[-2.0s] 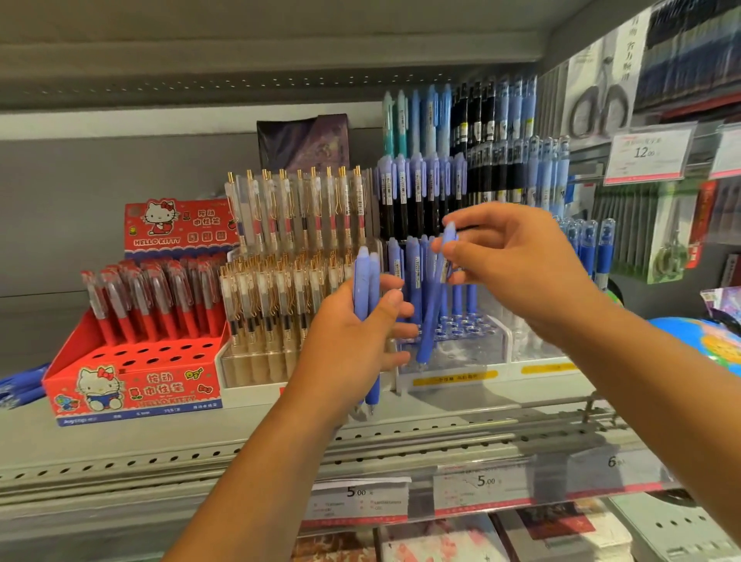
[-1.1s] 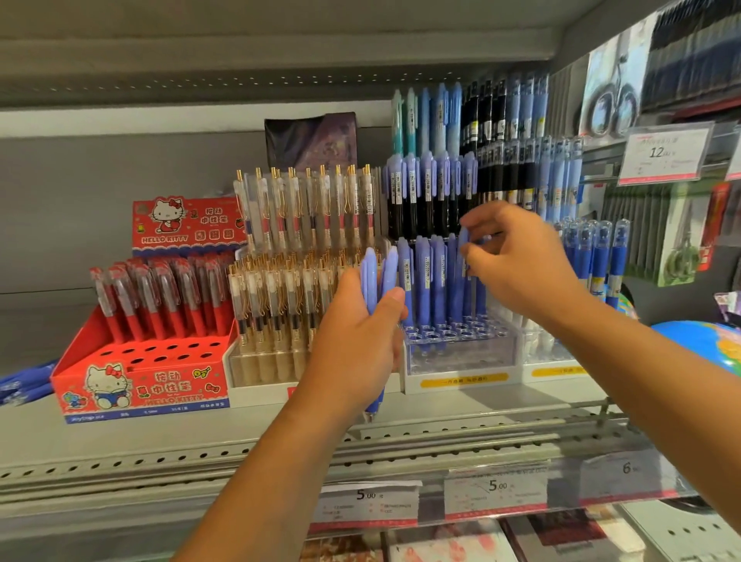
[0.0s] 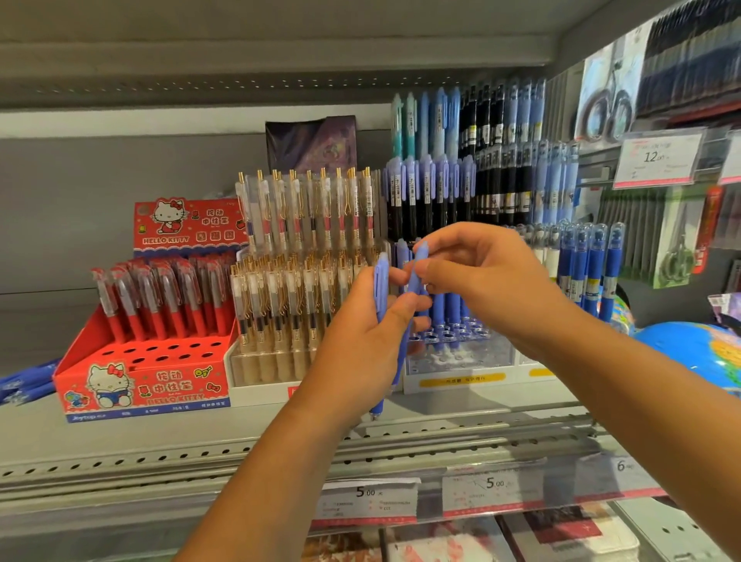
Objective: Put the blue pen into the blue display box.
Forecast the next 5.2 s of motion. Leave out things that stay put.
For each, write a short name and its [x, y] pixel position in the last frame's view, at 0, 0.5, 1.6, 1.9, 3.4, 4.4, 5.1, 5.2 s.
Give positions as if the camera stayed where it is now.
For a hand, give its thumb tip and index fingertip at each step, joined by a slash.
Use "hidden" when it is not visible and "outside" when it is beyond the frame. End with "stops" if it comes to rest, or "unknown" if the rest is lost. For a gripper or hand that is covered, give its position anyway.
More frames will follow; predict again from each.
blue pen: [408, 315] [482, 253] [468, 286] hidden hidden hidden hidden hidden
small bunch of blue pens: [380, 333] [384, 312] [410, 329] [411, 328] [486, 283] hidden hidden hidden
left hand: [409, 288]/[420, 279] [397, 274]/[414, 310] [423, 296]/[427, 289] [429, 305]/[410, 287] [478, 368]/[462, 325] outside outside outside
right hand: [416, 265]/[414, 257] [490, 205]/[499, 187] [456, 240]/[467, 225] [398, 280]/[416, 269] [491, 263]/[484, 228] [115, 450]/[112, 398] outside [5, 346]/[29, 343]

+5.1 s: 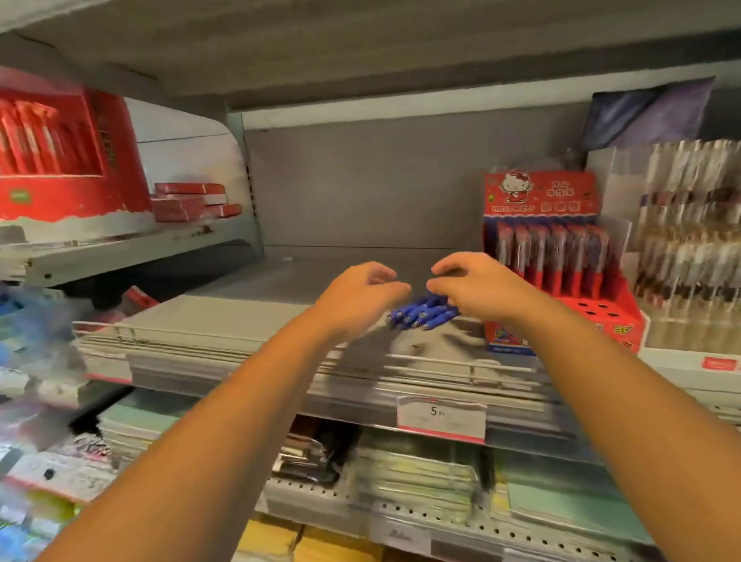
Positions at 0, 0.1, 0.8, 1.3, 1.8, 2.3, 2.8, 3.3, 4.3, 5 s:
bunch of blue pens: [424, 312] [424, 312] [409, 307] [408, 309] [415, 308] [401, 299] [374, 256] [474, 211] outside outside
blue pen: hidden hidden hidden [452, 325] [455, 319] [448, 313] [437, 273] [581, 276] outside outside
left hand: [410, 285]/[402, 279] [410, 277]/[402, 282] [430, 301]/[411, 310] [431, 307]/[409, 326] [438, 302]/[415, 302] [401, 300]/[414, 292] [391, 255]/[389, 252] [501, 213]/[490, 215] outside outside
right hand: [426, 283]/[428, 273] [436, 283]/[434, 283] [444, 303]/[444, 305] [442, 316]/[437, 308] [441, 304]/[449, 289] [441, 302]/[448, 294] [430, 262]/[423, 254] [568, 249]/[562, 228] outside outside

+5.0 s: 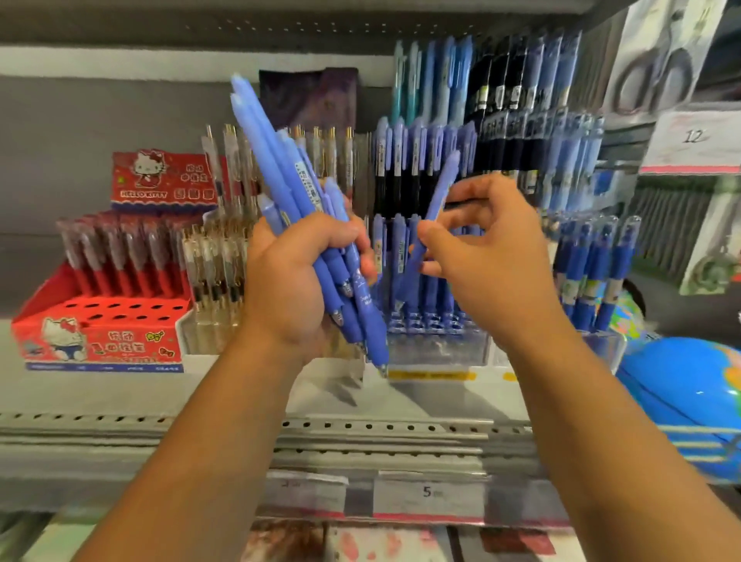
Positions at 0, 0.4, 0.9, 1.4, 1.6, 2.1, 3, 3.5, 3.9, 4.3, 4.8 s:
bunch of blue pens: [318, 232] [305, 238] [310, 249] [329, 261] [342, 271] [348, 272] [336, 265] [330, 267] [333, 275] [339, 272] [346, 272]
blue pen: [425, 232] [465, 230] [435, 237] [382, 268] [377, 270] stops
blue pen: hidden hidden hidden hidden hidden [366, 318] [420, 270] [405, 265] [393, 276] stops
blue pen: hidden hidden hidden hidden hidden hidden hidden hidden [339, 295] [348, 290] [361, 290]
left hand: [349, 230]/[346, 235] [337, 240]/[341, 238] [338, 244]/[336, 241] [361, 253]/[352, 245] [373, 260]/[366, 252] [385, 251]/[375, 226] [368, 236]/[358, 236] [361, 240]/[352, 239] [368, 244]/[359, 245] [367, 247]/[359, 240] [385, 256]/[387, 232]
right hand: [421, 217]/[443, 193] [462, 215]/[503, 151] [436, 223]/[480, 154] [377, 264]/[383, 206] [378, 279]/[376, 221] [401, 253]/[391, 222] [427, 247]/[445, 181] [418, 247]/[417, 190] [410, 262]/[396, 214] [410, 257]/[431, 207] [368, 240]/[386, 231]

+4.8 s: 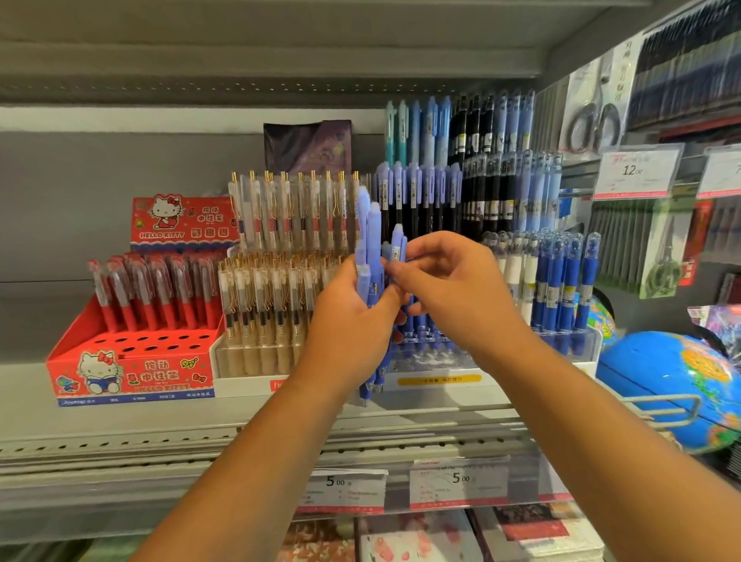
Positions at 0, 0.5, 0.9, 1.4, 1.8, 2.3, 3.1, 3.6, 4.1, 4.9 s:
bunch of blue pens: [369, 290] [352, 290] [355, 289] [356, 291] [359, 291] [373, 302] [361, 305] [366, 305] [368, 307] [380, 307]
blue pen: [390, 301] [444, 264] [444, 269] [423, 291] stops
blue pen: hidden hidden hidden hidden hidden [385, 265] [451, 264] [440, 286] stops
left hand: [402, 274]/[401, 254] [375, 265]/[374, 265] [374, 265]/[375, 264] [375, 263]/[373, 264] [385, 257]/[384, 271] [413, 268]/[405, 271] [381, 261]/[386, 280] [387, 258]/[392, 275] [394, 260]/[384, 250] [416, 275]/[405, 262]
right hand: [387, 262]/[400, 254] [460, 229]/[469, 204] [454, 238]/[460, 202] [421, 276]/[420, 243] [425, 262]/[440, 230] [381, 237]/[381, 214] [446, 237]/[463, 197] [433, 274]/[439, 243] [435, 280]/[437, 241] [399, 263]/[399, 267]

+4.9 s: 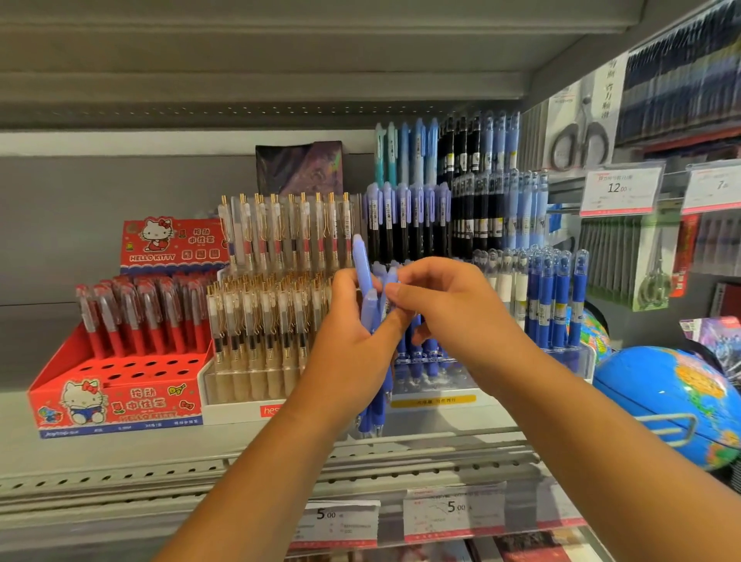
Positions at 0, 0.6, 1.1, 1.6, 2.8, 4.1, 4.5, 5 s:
bunch of blue pens: [369, 330] [354, 329] [356, 330] [357, 333] [356, 329] [352, 322] [353, 322] [365, 323]
blue pen: [386, 342] [408, 300] [464, 282] [460, 286] hidden [447, 308] stops
blue pen: hidden hidden hidden hidden [383, 342] [469, 284] [463, 305] [463, 308]
left hand: [405, 297]/[393, 284] [367, 292]/[369, 279] [362, 297]/[366, 281] [366, 296]/[368, 281] [381, 291]/[379, 277] [374, 283]/[380, 289] [372, 281]/[380, 288] [383, 282]/[390, 291]
right hand: [388, 285]/[388, 289] [434, 259]/[423, 255] [481, 239]/[470, 217] [482, 245]/[466, 222] [380, 286]/[375, 297] [485, 245]/[470, 224] [475, 270]/[458, 255] [484, 284]/[463, 255]

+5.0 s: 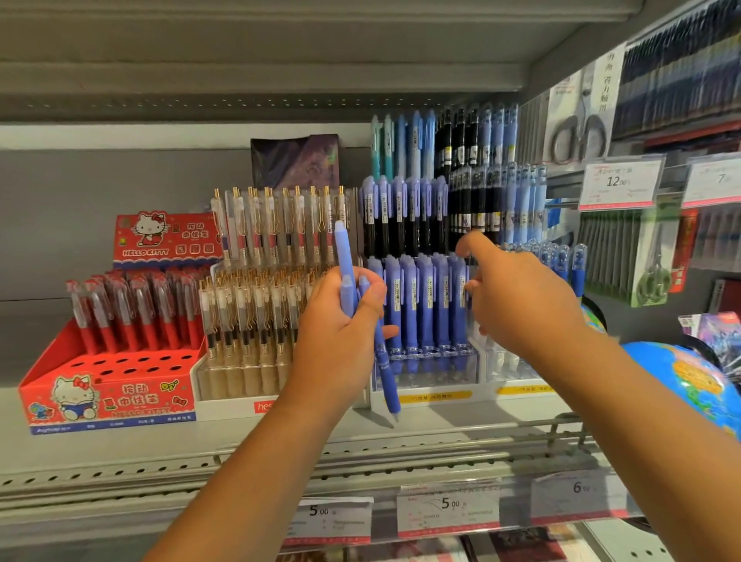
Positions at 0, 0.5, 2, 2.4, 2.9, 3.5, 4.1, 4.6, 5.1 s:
bunch of blue pens: [359, 319] [356, 314] [335, 320] [337, 326] [340, 353] [321, 343] [359, 322] [362, 328] [387, 335]
blue pen: [380, 350] [387, 350] [381, 305] [376, 309] [376, 310] [376, 311] [376, 311] [376, 311] hidden
blue pen: hidden hidden [343, 286] [346, 289] [366, 289] [419, 281] [402, 303] [395, 309] hidden
left hand: [377, 277]/[384, 286] [373, 268]/[381, 278] [350, 277]/[354, 263] [345, 281]/[356, 278] [365, 289]/[381, 291] [331, 278]/[351, 288] [350, 286]/[362, 266] [359, 292]/[360, 263] [395, 314]/[391, 275]
right hand: [481, 279]/[460, 250] [372, 337]/[374, 285] [382, 288]/[376, 243] [379, 304]/[374, 257] [371, 265]/[372, 237] [430, 245]/[438, 213] [405, 276]/[410, 253] [393, 288]/[399, 263] [382, 280]/[393, 268]

